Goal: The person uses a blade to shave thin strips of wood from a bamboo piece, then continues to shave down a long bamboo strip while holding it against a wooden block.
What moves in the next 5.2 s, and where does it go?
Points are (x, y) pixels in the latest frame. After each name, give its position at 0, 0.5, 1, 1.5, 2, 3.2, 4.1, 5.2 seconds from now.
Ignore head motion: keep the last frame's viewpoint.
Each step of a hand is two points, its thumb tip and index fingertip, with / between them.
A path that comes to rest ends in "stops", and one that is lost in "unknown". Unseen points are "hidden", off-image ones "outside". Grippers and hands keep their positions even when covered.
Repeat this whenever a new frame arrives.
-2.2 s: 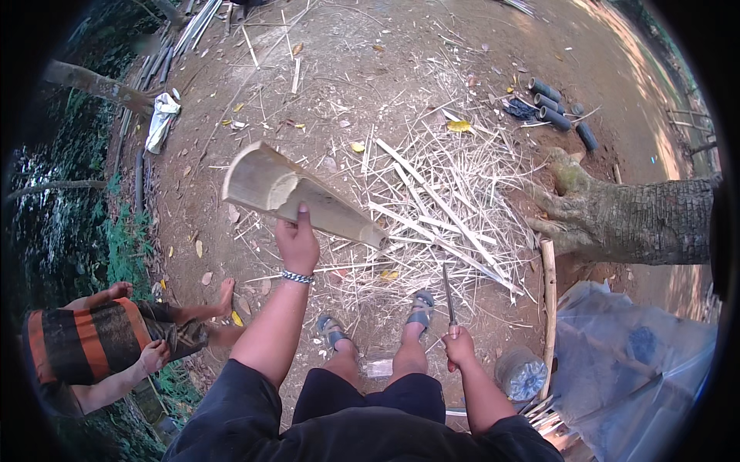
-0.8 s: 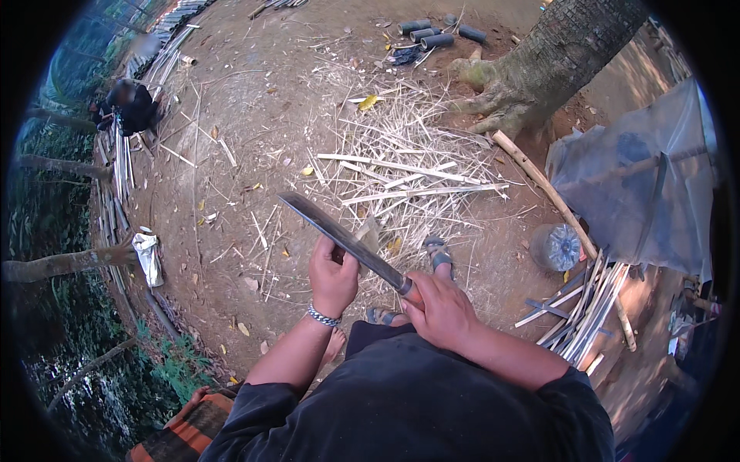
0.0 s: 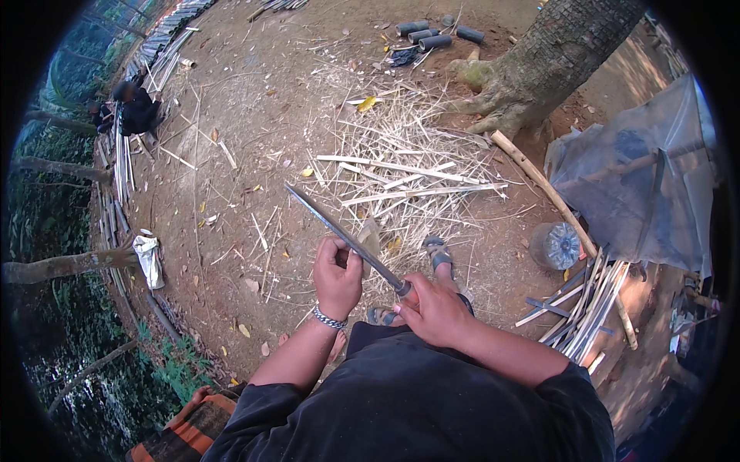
machete with wooden handle: (353, 243) (352, 242) (357, 242) (358, 244) (357, 247) (351, 242) (360, 246) (396, 214)
long split bamboo piece: (367, 237) (367, 237) (370, 240) (371, 241) (374, 241) (365, 246) hidden (388, 227)
left hand: (354, 250)/(351, 249) (356, 248)/(351, 250) (360, 250)/(357, 250) (362, 252)/(358, 251) (366, 254)/(359, 250) (353, 248)/(352, 249) (350, 202)/(334, 153) (366, 207)/(343, 193)
right hand: (402, 308)/(409, 284) (401, 304)/(409, 282) (402, 306)/(411, 282) (402, 307)/(411, 283) (417, 305)/(422, 285) (401, 303)/(411, 287) (398, 285)/(405, 278) (442, 252)/(443, 242)

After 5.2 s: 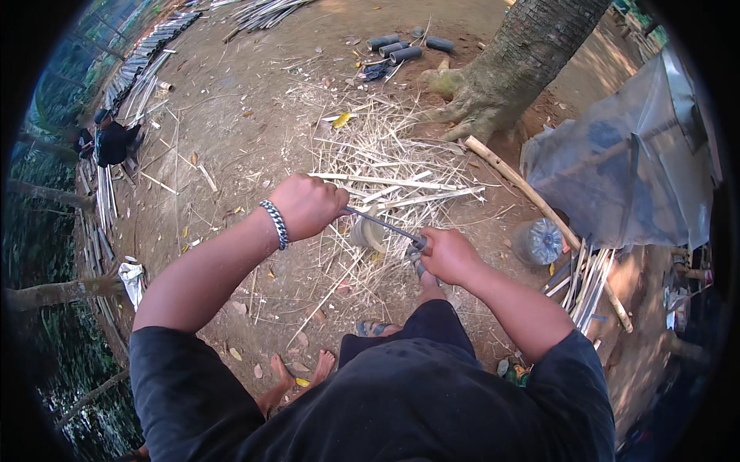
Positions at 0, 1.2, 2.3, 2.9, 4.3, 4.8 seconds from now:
machete with wooden handle: (376, 221) (389, 190) (370, 177) (367, 198) (376, 205) (405, 231)
long split bamboo piece: (369, 233) (380, 207) (385, 184) (416, 184) (265, 190) (258, 241)
left hand: (346, 216)/(323, 203) (355, 182)/(341, 174) (359, 179)/(349, 176) (361, 199)/(353, 195) (280, 195)/(281, 193) (258, 239)/(262, 235)
right hand: (425, 254)/(424, 244) (429, 211)/(428, 207) (421, 183)/(423, 186) (407, 220)/(409, 214) (391, 229)/(396, 225) (420, 262)/(425, 258)

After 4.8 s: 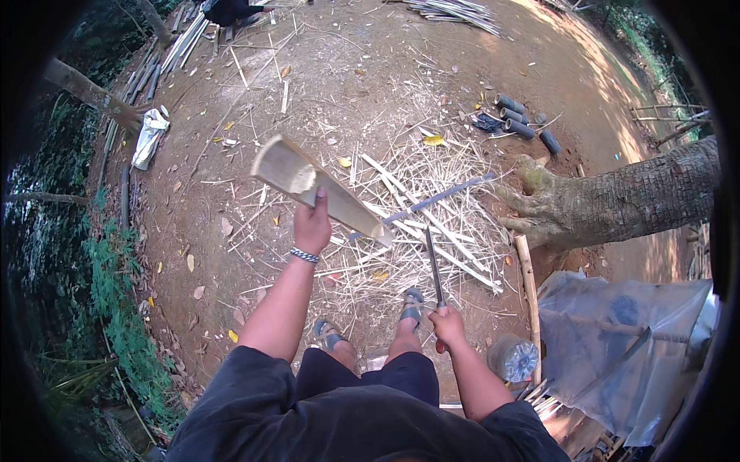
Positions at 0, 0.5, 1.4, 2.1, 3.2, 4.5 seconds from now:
machete with wooden handle: (436, 280) (453, 234) (420, 255) (413, 255) (415, 261) (448, 242)
long split bamboo piece: (318, 191) (421, 247) (406, 272) (405, 273) (410, 278) (439, 257)
left hand: (322, 190)/(325, 188) (415, 258)/(420, 240) (415, 273)/(414, 271) stops
right hand: (428, 314)/(435, 313) (448, 325)/(463, 304) (431, 336)/(443, 317) (421, 343)/(435, 324) (425, 349)/(436, 333) (453, 321)/(461, 316)

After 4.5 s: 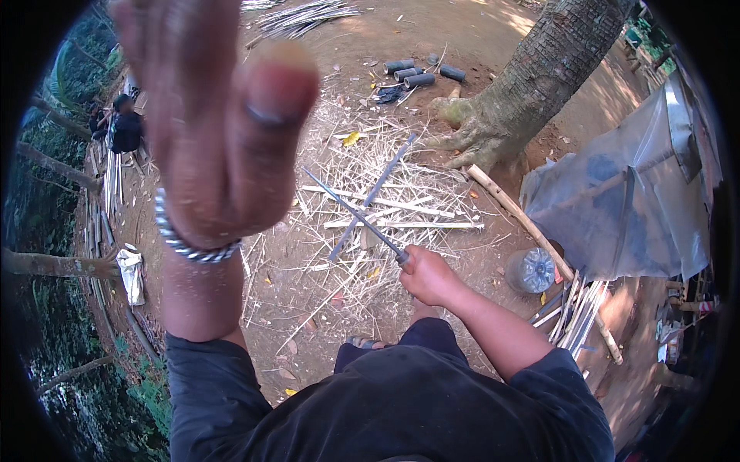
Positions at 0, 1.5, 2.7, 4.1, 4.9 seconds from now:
machete with wooden handle: (362, 219) (398, 179) (384, 196) (408, 160) (328, 243)
long split bamboo piece: (363, 234) (394, 206) (418, 172) (358, 208) (350, 255)
right hand: (405, 273)/(411, 266) (439, 207)/(440, 206) (419, 206)/(417, 201) (417, 221)/(422, 214) (373, 288)/(380, 270)

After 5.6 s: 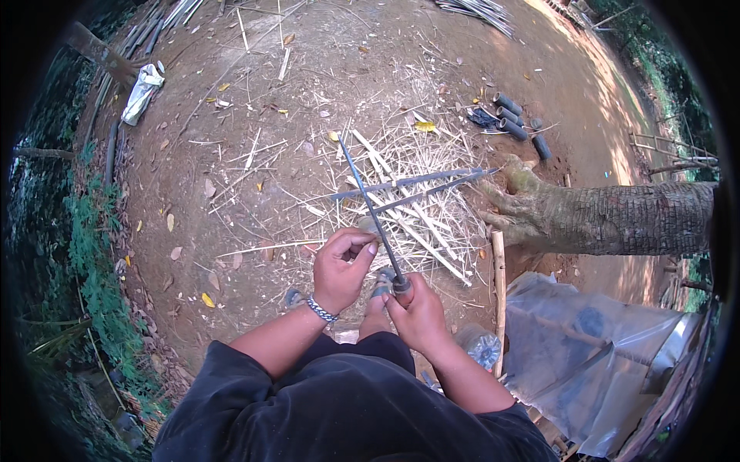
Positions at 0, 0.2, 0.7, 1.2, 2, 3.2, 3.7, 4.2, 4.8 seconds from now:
machete with wooden handle: (373, 217) (368, 225) (372, 231) (374, 233) (367, 231) (395, 231) (408, 224) (431, 177) (411, 209)
long split bamboo piece: (367, 229) (362, 233) (372, 231) (374, 227) (377, 231) (372, 217) (390, 220) (415, 194) (403, 194)
left hand: (373, 247)/(372, 238) (370, 246)/(369, 242) (372, 248)/(370, 243) (371, 251)/(373, 245) (371, 251)/(369, 247) (465, 180)/(487, 116) (452, 182)/(477, 133) (406, 150)/(398, 134) (405, 194)/(421, 158)
right hand: (387, 297)/(401, 283) (385, 303)/(400, 288) (388, 313)/(404, 296) (391, 314)/(407, 296) (387, 314)/(404, 297) (410, 285)/(418, 279) (420, 282)/(427, 276) (459, 221)/(459, 220) (426, 234)/(426, 235)

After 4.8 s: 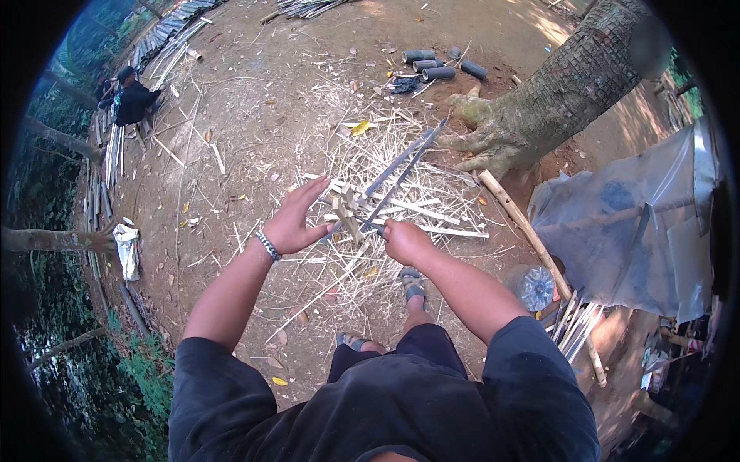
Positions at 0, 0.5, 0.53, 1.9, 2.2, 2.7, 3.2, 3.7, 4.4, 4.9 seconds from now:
machete with wooden handle: (361, 224) (369, 192) (371, 191) (360, 213) (356, 224) (367, 204) (404, 209) (452, 308) (445, 250) (485, 289)
long split bamboo piece: (346, 217) (356, 196) (358, 193) (357, 194) (359, 199) (364, 186) (348, 176) (284, 240) (269, 334) (295, 347)
left hand: (333, 223)/(328, 184) (349, 163)/(343, 161) (351, 162)/(346, 161) (331, 153)/(343, 156) (327, 160)/(341, 168) (354, 115)/(360, 129) (340, 107)/(342, 115) (181, 250)/(202, 240) (207, 379)/(218, 364) (222, 411)/(233, 396)
right hand: (386, 236)/(389, 235) (397, 202)/(396, 201) (400, 199)/(399, 199) (377, 226)/(377, 224) (371, 240)/(371, 239) (383, 212)/(381, 209) (420, 229)/(422, 230) (458, 330)/(461, 328) (452, 278)/(459, 278) (500, 307)/(508, 305)

